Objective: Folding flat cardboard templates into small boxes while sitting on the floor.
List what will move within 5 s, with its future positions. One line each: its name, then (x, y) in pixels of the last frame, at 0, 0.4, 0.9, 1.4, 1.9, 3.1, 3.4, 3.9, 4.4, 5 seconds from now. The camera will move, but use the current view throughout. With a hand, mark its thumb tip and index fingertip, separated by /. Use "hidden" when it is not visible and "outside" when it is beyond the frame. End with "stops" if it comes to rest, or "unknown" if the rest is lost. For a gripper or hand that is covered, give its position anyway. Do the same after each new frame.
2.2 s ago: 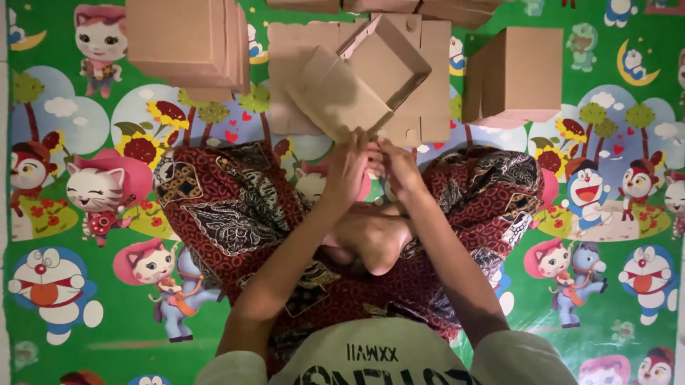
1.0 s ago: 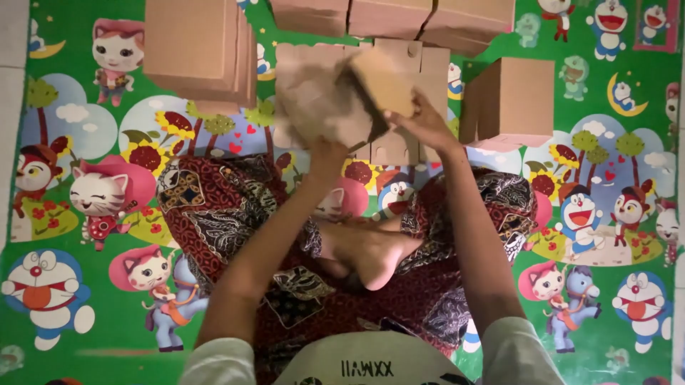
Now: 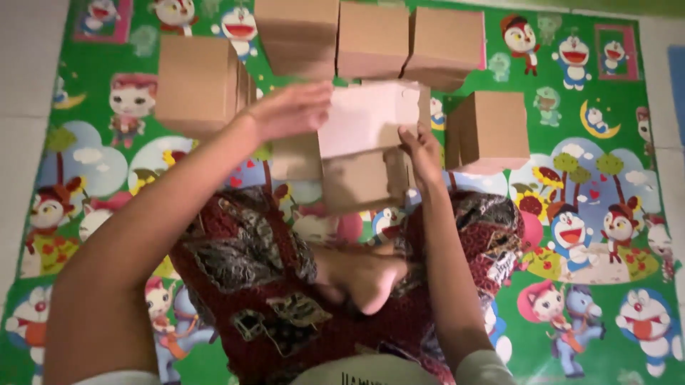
small brown cardboard box with hinged lid: (367, 148) (353, 159) (359, 175) (350, 189) (354, 187) (372, 170) (367, 160) (363, 178) (361, 184) (361, 193)
left hand: (299, 96)/(316, 100) (397, 147)/(384, 143) (374, 172)/(362, 170) (380, 197)/(372, 185) (379, 197)/(372, 187) (336, 137)/(331, 113) (333, 132)/(338, 105) (344, 192)/(345, 166) (329, 201)/(321, 188) (335, 207)/(330, 202)
right hand: (403, 131)/(408, 127) (387, 174)/(394, 180) (388, 183)/(390, 177) (385, 190)/(384, 185) (385, 196)/(388, 189) (397, 158)/(421, 127) (411, 151)/(416, 122) (401, 193)/(406, 170) (382, 217)/(393, 193) (383, 210)/(389, 199)

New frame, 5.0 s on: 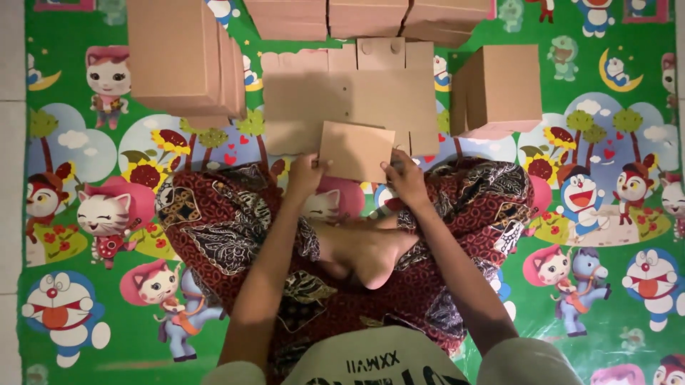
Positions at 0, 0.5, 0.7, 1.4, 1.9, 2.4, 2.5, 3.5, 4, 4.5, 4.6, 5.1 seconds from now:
small brown cardboard box with hinged lid: (356, 152) (372, 120) (415, 28) outside outside outside stops
flat die-cut cardboard box template: (349, 101) (349, 101) (349, 101) (349, 101) (349, 101) (349, 101) (349, 101) (347, 89) (344, 89) (337, 115) (336, 115) (359, 82)
left hand: (330, 168)/(325, 164) (340, 152)/(335, 149) (363, 156)/(332, 137) (331, 133)/(325, 104) (353, 157)/(328, 117) (360, 164)/(329, 122) (352, 163)/(327, 121) (338, 144)/(321, 117) (358, 163)/(328, 126) (339, 170)/(325, 159) (354, 165)/(345, 158) (352, 136)/(354, 118)
right hand: (380, 169)/(386, 157) (403, 130)/(413, 107) (454, 41)/(463, 36) outside (353, 0)/outside outside (305, 0)/outside (407, 110)/(424, 108) (364, 114)/(378, 106) (370, 125)/(380, 75) (371, 130)/(377, 89) (392, 122)/(396, 97)

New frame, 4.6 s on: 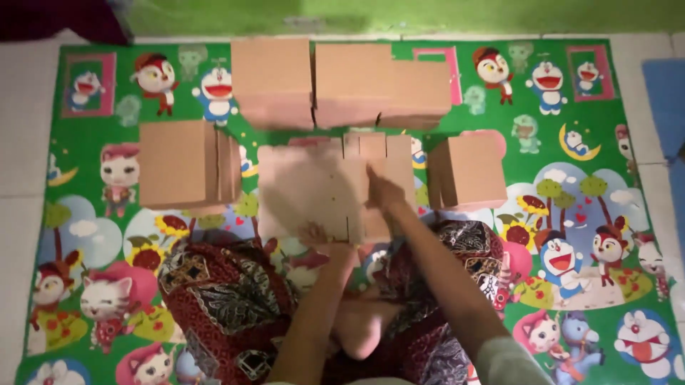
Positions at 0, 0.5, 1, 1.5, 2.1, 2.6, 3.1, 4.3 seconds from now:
flat die-cut cardboard box template: (334, 190) (354, 161) (346, 180) (347, 182) (339, 189) (345, 187) (326, 194) (328, 190)
left hand: (354, 239)/(345, 232) (350, 216)/(350, 199) (255, 331)/(271, 306) (361, 268)/(353, 257) (365, 267)/(351, 234) (373, 261)/(355, 230) (329, 219)/(320, 208) (327, 204)/(321, 171)
right hand: (368, 206)/(370, 168) (387, 198)/(389, 174) (384, 210)/(385, 170) (384, 221)/(387, 181) (366, 231)/(389, 197) (375, 214)/(385, 196) (326, 236)/(330, 216) (331, 205)/(322, 175)

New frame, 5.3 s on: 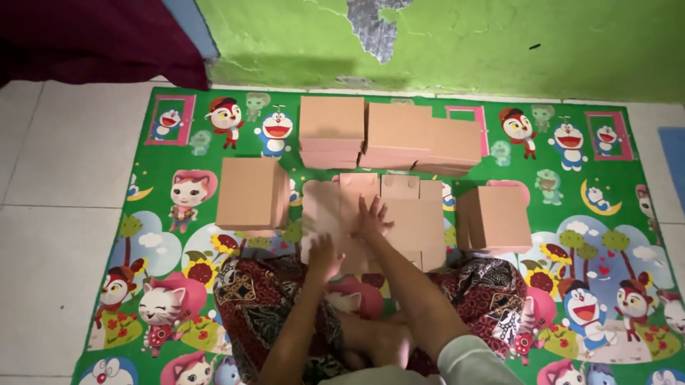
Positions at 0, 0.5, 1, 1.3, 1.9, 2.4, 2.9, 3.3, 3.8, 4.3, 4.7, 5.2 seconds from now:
flat die-cut cardboard box template: (348, 222) (348, 224) (348, 226) (348, 225) (351, 218) (352, 201) (359, 211) (359, 216) (363, 220) (358, 212) (365, 225) (373, 236)
left hand: (343, 255)/(325, 234) (338, 251)/(311, 241) (328, 258)/(320, 228) (331, 232)/(325, 221) (327, 248)/(330, 226) (333, 234)/(327, 212) (339, 233)/(327, 217) (325, 252)/(312, 231) (333, 245)/(322, 219) (366, 229)/(360, 208) (363, 213)/(362, 213) (357, 266)/(357, 237)
right hand: (352, 236)/(362, 194) (355, 235)/(364, 195) (354, 235)/(364, 194) (355, 235)/(365, 195) (353, 229)/(365, 191) (345, 234)/(360, 205) (345, 242)/(366, 211) (398, 242)/(396, 229) (382, 258)/(379, 220) (373, 251)/(366, 208) (375, 251)/(368, 225) (387, 253)/(378, 234)

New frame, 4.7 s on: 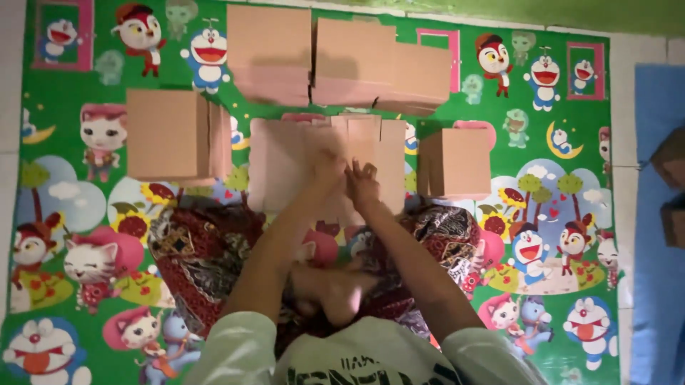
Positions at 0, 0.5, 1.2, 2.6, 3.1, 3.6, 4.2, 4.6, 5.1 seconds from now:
flat die-cut cardboard box template: (342, 166) (351, 179) (352, 174) (328, 177) (324, 170) (321, 168) (325, 174) (326, 175) (330, 180)
left hand: (339, 153)/(339, 152) (334, 210)/(333, 181) (345, 238)/(329, 209) (318, 222)/(308, 222) (335, 196)/(317, 183) (325, 192)/(309, 178) (329, 197)/(310, 174) (319, 208)/(311, 188) (329, 211)/(316, 189)
right hand: (353, 193)/(345, 165) (366, 197)/(356, 176) (373, 223)/(390, 198) (387, 226)/(385, 222) (381, 219)/(387, 209) (380, 216)/(381, 209) (361, 213)/(376, 201) (351, 221)/(353, 200) (350, 220)/(363, 200)

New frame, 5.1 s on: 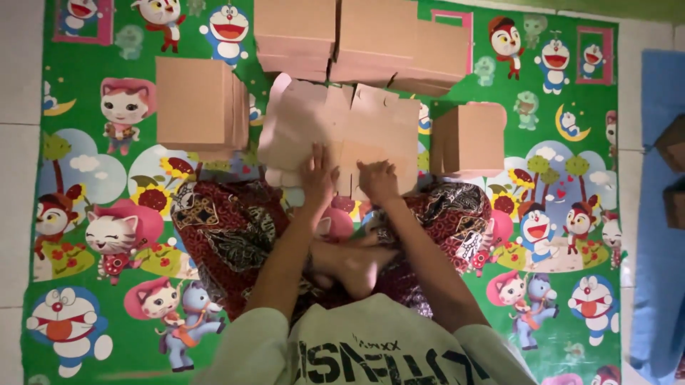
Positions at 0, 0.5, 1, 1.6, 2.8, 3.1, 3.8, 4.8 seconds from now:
flat die-cut cardboard box template: (339, 137) (340, 138) (337, 138) (343, 130) (359, 141) (361, 141) (360, 130) (334, 118)
left hand: (339, 168)/(326, 145) (348, 190)/(329, 159) (344, 196)/(332, 162) (317, 193)/(318, 161) (298, 178)/(298, 163) (301, 198)/(304, 167) (315, 194)/(308, 169) (367, 118)/(370, 112)
right hand: (358, 178)/(371, 159) (356, 180)/(363, 166) (352, 198)/(338, 160) (347, 184)/(342, 157) (316, 172)/(335, 153) (307, 175)/(335, 147) (316, 169)/(332, 141) (385, 109)/(383, 95)

